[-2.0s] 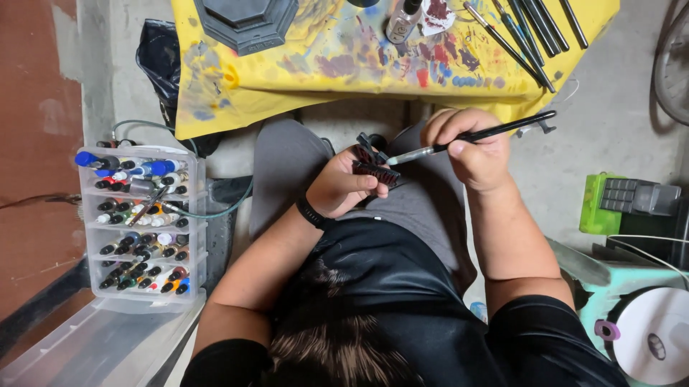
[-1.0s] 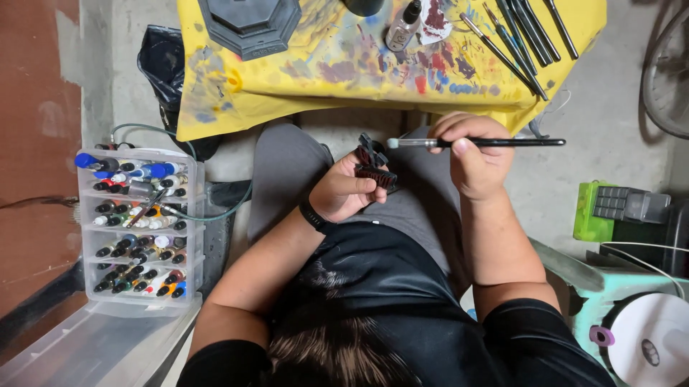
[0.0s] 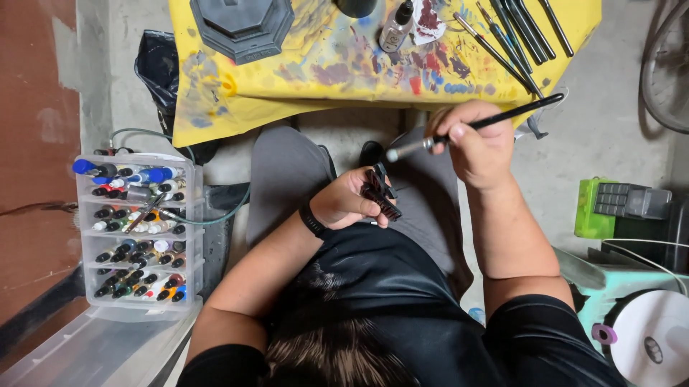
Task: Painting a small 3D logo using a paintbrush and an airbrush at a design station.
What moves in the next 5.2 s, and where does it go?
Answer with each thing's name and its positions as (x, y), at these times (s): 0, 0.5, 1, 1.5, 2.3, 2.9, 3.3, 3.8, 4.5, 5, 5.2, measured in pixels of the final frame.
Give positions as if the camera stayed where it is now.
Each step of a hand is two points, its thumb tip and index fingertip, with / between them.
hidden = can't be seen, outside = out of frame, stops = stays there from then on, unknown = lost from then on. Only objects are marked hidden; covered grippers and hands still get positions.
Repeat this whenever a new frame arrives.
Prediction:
black and red 3D logo: (380, 193) (381, 192) (382, 192) (374, 154) (371, 153) (373, 155) (373, 152) (372, 145) (366, 155) (373, 150) (372, 152)
thick black paintbrush with pale bristles: (475, 126) (474, 136) (476, 140) (479, 137) (427, 150) (421, 170) (418, 171) (432, 204) (440, 179) (419, 199) (420, 189)
left hand: (381, 212)/(389, 191) (382, 211)/(388, 193) (384, 211)/(391, 188) (375, 170)/(368, 151) (370, 173)/(365, 153) (376, 174)/(369, 150) (378, 168)/(374, 148) (364, 159)/(359, 146) (370, 165)/(359, 172) (359, 165)/(360, 147) (361, 163)/(364, 147)
right hand: (449, 128)/(437, 134) (445, 136)/(436, 141) (443, 143)/(434, 147) (457, 138)/(459, 128) (405, 160)/(409, 144) (381, 177)/(403, 164) (380, 175)/(404, 162) (407, 193)/(415, 184) (415, 164)/(417, 158) (395, 186)/(395, 179) (397, 176)/(396, 169)

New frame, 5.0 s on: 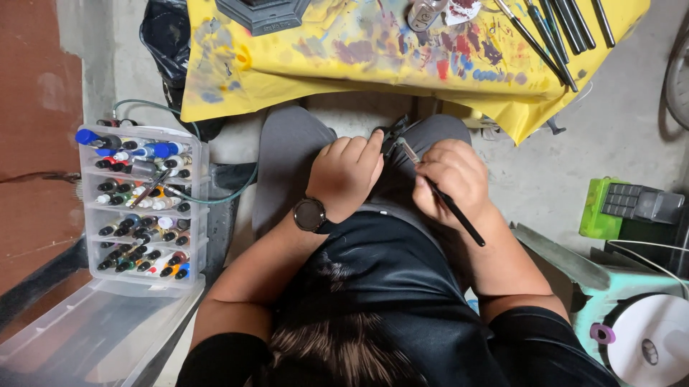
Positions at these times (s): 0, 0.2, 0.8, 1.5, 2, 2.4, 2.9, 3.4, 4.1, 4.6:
black and red 3D logo: (392, 138) (391, 140) (392, 142) (395, 149) (396, 148) (398, 149) (406, 160) (408, 162) (404, 162) (369, 120)
thick black paintbrush with pale bristles: (440, 192) (442, 182) (457, 176) (473, 118) (474, 128) (473, 129) (494, 125) (493, 126) (498, 109) (532, 111)
left hand: (376, 152)/(379, 134) (379, 151)/(383, 134) (378, 150)/(385, 135) (379, 147)/(393, 134) (381, 147)/(392, 134) (385, 149)/(397, 136) (388, 157)/(402, 147) (389, 157)/(406, 150) (384, 154)/(401, 149) (366, 137)/(367, 127)
right hand: (416, 178)/(416, 170) (419, 168)/(417, 159) (425, 162)/(424, 155) (439, 123)/(440, 133) (437, 128)/(441, 138) (435, 130)/(438, 141) (451, 134)/(452, 143) (449, 126)/(453, 136) (465, 112)/(460, 123) (505, 102)/(498, 92)

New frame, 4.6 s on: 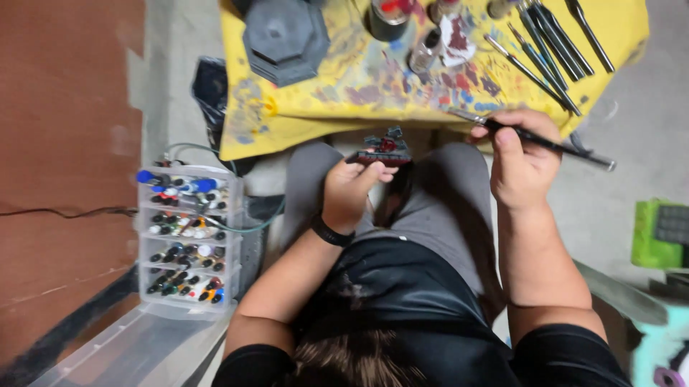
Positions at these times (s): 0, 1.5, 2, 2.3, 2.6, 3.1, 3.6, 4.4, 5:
black and red 3D logo: (383, 152) (286, 56) (287, 59) (291, 61) (292, 63) (306, 71) (327, 85) (323, 90) (325, 92)
thick black paintbrush with pale bristles: (530, 137) (382, 197) (379, 196) (381, 194) (380, 195) (392, 195) (353, 172) (340, 171) (341, 172)
left hand: (381, 167)/(381, 158) (284, 73)/(273, 56) (281, 76)/(274, 59) (284, 77)/(276, 60) (283, 78)/(276, 61) (303, 92)/(296, 85) (339, 107)/(328, 94) (337, 110)/(336, 105) (335, 115)/(330, 104)
right hand: (503, 129)/(497, 121) (367, 204)/(363, 194) (366, 204)/(361, 194) (368, 202)/(363, 192) (367, 201)/(362, 191) (385, 196)/(372, 182) (337, 171)/(335, 155) (326, 163)/(322, 153) (325, 167)/(320, 153)

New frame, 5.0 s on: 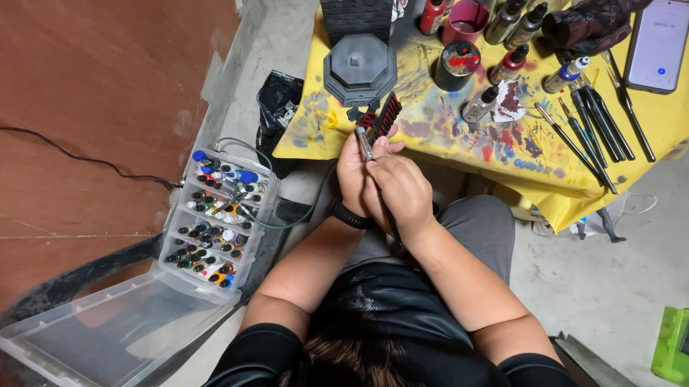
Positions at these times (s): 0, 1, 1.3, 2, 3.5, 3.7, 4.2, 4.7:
black and red 3D logo: (380, 117) (383, 119) (383, 119) (389, 131) (398, 149) (383, 160) (372, 172) (381, 174)
thick black paintbrush with pale bristles: (380, 185) (380, 189) (377, 190) (441, 186) (536, 178) (599, 185) (641, 122) (614, 116)
left hand: (384, 139)/(381, 129) (386, 140)/(384, 132) (386, 141)/(385, 132) (391, 151)/(388, 138) (390, 166)/(389, 144) (379, 173)/(379, 157) (369, 189)/(373, 179) (375, 189)/(378, 179)
right hand: (368, 177)/(367, 164) (372, 175)/(369, 166) (366, 181)/(366, 171) (430, 170)/(427, 162) (514, 163)/(522, 159) (601, 188)/(596, 173) (641, 140)/(650, 134) (611, 130)/(615, 116)

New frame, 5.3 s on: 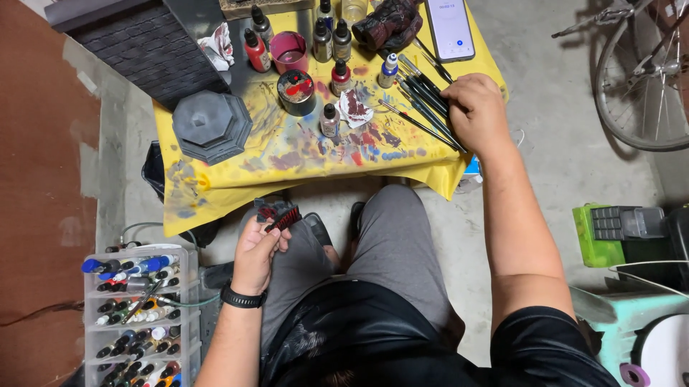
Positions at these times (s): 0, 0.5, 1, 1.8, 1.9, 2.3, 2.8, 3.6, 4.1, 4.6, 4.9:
thick black paintbrush with pale bristles: (428, 85) (428, 85) (428, 85) (428, 85) (428, 85) (428, 85) (428, 85) (427, 75) (443, 82) stops
fine detail brush with contoured black handle: (437, 66) (434, 69) (449, 97) hidden hidden hidden hidden hidden (430, 129) (456, 97) hidden
left hand: (278, 231)/(274, 220) (280, 229)/(277, 222) (270, 235)/(266, 227) (271, 235)/(269, 226) (270, 233)/(269, 226) (273, 235)/(270, 226) (274, 235)/(270, 230) (276, 234)/(275, 228) (273, 237)/(271, 227) (273, 236)/(273, 227) (269, 237)/(268, 233)
right hand: (453, 98)/(443, 94) (455, 88)/(454, 91) (469, 104)/(464, 104) (429, 118)/(430, 115) (431, 116)/(433, 114) (435, 109)/(437, 108) (449, 96)/(447, 105) (452, 96)/(454, 103) (453, 151)/(448, 151) (460, 111)/(463, 109) (459, 102)/(465, 110)

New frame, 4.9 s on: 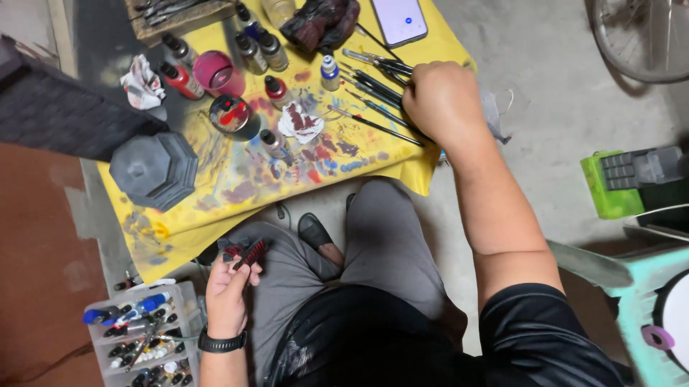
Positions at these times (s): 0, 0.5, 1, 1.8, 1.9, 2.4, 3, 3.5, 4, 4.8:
black and red 3D logo: (244, 254) (253, 240) (247, 223) (219, 197) (220, 192) (219, 187) (220, 187) (216, 188) (231, 187) (231, 187)
fine detail brush with contoured black handle: hidden hidden hidden (407, 138) (365, 150) (315, 123) (351, 166) (376, 195) (349, 257) (372, 258)
clear dropper bottle with black cap: (274, 145) (274, 145) (274, 145) (274, 145) (274, 145) (295, 130) (305, 96) (311, 88) stops
dark paint bottle with black nozzle: (251, 54) (251, 54) (251, 54) (251, 54) (251, 54) (251, 54) (251, 54) (251, 54) (257, 53) (219, 50)
left hand: (247, 266)/(244, 263) (256, 254)/(252, 251) (251, 240)/(242, 240) (210, 217)/(199, 207) (211, 212)/(198, 202) (212, 206)/(196, 199) (215, 205)/(199, 194) (209, 205)/(211, 200) (241, 48)/(238, 32) (203, 68)/(187, 69)
right hand: (418, 89)/(427, 96) (406, 95)/(409, 104) (396, 88)/(410, 92) (388, 162)/(389, 147) (348, 152)/(350, 133) (301, 123)/(298, 114) (296, 90)/(306, 59) (388, 223)/(372, 207) (338, 259)/(332, 256) (358, 248)/(343, 247)

